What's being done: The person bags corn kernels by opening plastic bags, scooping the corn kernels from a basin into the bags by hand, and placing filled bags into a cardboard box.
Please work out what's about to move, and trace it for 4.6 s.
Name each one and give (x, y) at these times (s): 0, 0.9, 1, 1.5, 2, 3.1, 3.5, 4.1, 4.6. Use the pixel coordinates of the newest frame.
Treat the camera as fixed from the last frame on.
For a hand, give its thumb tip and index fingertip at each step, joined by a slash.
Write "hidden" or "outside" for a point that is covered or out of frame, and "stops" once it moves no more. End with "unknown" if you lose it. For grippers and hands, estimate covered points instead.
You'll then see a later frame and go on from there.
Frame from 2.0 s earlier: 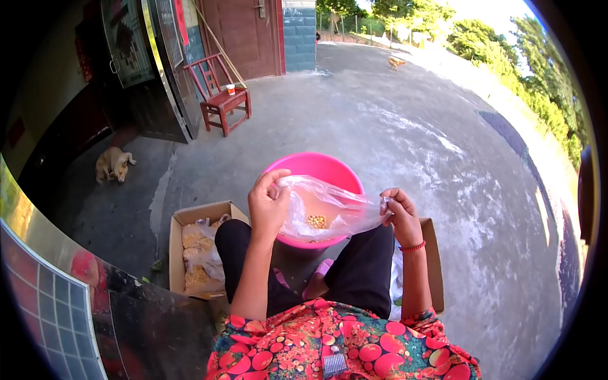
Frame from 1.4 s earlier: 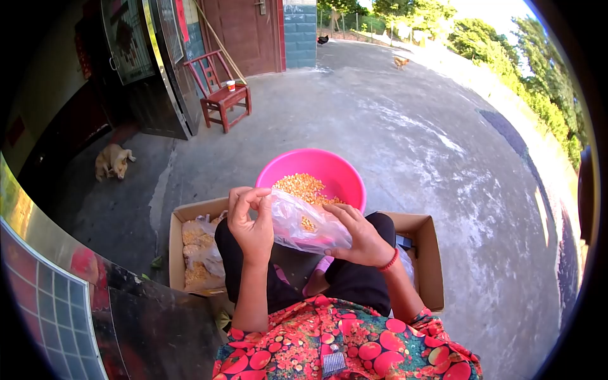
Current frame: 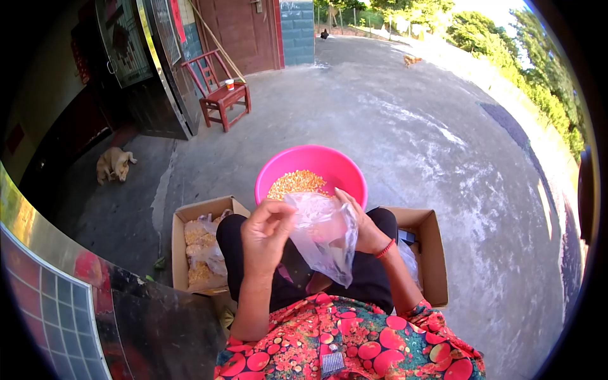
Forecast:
clear plastic bag: (321, 233) (326, 244) (324, 250) (293, 214) (321, 240) (290, 262) (279, 253) (260, 224) (265, 223)
left hand: (296, 217)/(292, 212) (319, 235)/(306, 205) (320, 230)/(306, 202) unknown
right hand: (336, 239)/(338, 190) (328, 241)/(323, 231) (324, 261)/(315, 244) (344, 228)/(335, 202) (326, 224)/(319, 218) (308, 236)/(305, 225) (303, 253)/(293, 239) (340, 211)/(339, 197) (352, 207)/(332, 202)

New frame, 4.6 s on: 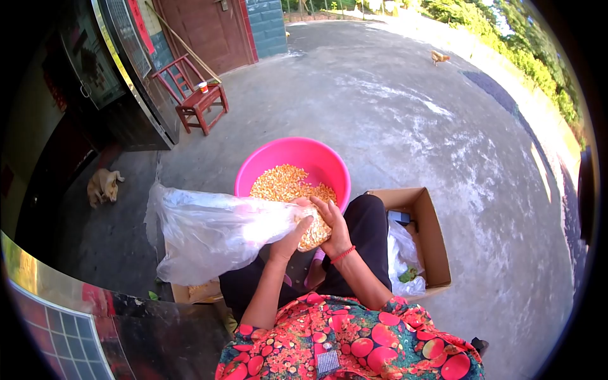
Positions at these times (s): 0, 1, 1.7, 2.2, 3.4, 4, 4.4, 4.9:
clear plastic bag: (242, 230) (292, 206) (343, 220) (329, 213) (279, 226) (290, 269) (282, 250) (208, 253)
left hand: (301, 210)/(307, 207) (320, 244)/(319, 245) (317, 245)/(314, 248) (297, 246)/(296, 255) (304, 257)/(304, 237) (282, 234)/(284, 219) (283, 249)/(296, 236) (208, 245)/(198, 228)
right hand: (331, 200)/(310, 197) (297, 244)/(294, 227) (365, 188)/(368, 165) (452, 176)/(466, 158) (305, 231)/(312, 189) (319, 265)/(293, 216) (304, 238)/(286, 216) (311, 222)/(301, 218)

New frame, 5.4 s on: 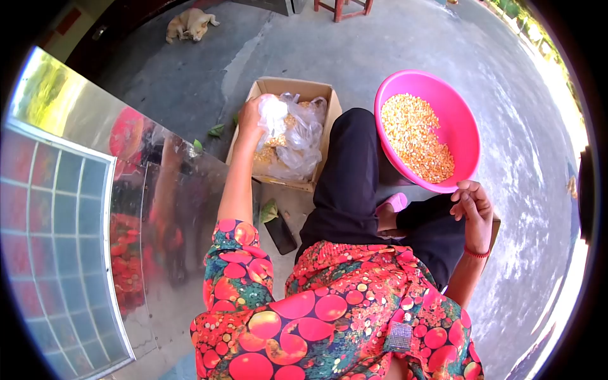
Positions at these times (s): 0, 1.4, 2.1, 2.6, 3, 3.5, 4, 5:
clear plastic bag: (272, 123) (273, 160) (278, 157) (268, 158) (259, 157) (265, 143) (278, 149) (333, 178)
left hand: (273, 106)/(273, 101) (267, 149)/(270, 144) (284, 164)/(283, 151) (268, 159)/(262, 150) (278, 171)/(284, 165) (289, 142)/(287, 136) (431, 130)/(437, 115) (441, 198)/(449, 187)

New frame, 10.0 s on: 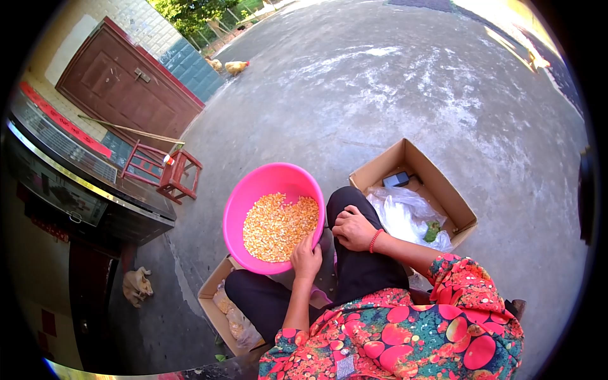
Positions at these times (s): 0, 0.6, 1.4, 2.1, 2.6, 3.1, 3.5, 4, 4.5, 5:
clear plastic bag: hidden hidden hidden hidden hidden (409, 202) (405, 201) (406, 204) (381, 159) (260, 250)

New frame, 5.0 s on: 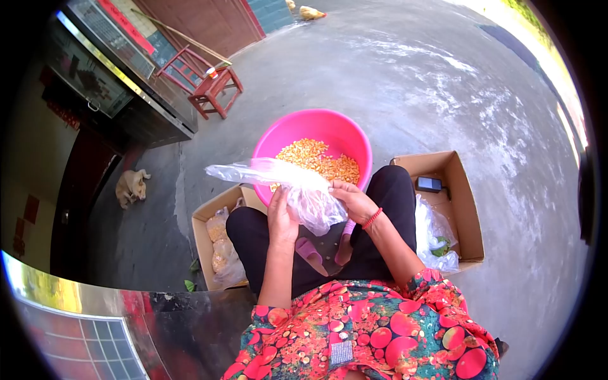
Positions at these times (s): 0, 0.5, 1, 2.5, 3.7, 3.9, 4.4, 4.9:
clear plastic bag: (295, 190) (304, 185) (332, 183) (326, 190) (339, 188) (321, 186) (321, 205) (325, 208)
left hand: (285, 189)/(289, 180) (295, 193)/(297, 189) (285, 190)/(288, 182) (298, 194)/(298, 187) (280, 197)/(284, 192) (244, 194)/(248, 186) (293, 204)/(292, 196) (299, 204)/(301, 196)
right hand: (329, 188)/(322, 189) (329, 204)/(324, 171) (375, 153)/(368, 153) (358, 182)/(349, 182) (375, 183)/(367, 187) (378, 184)/(371, 191) (362, 190)/(354, 184) (337, 201)/(333, 197)

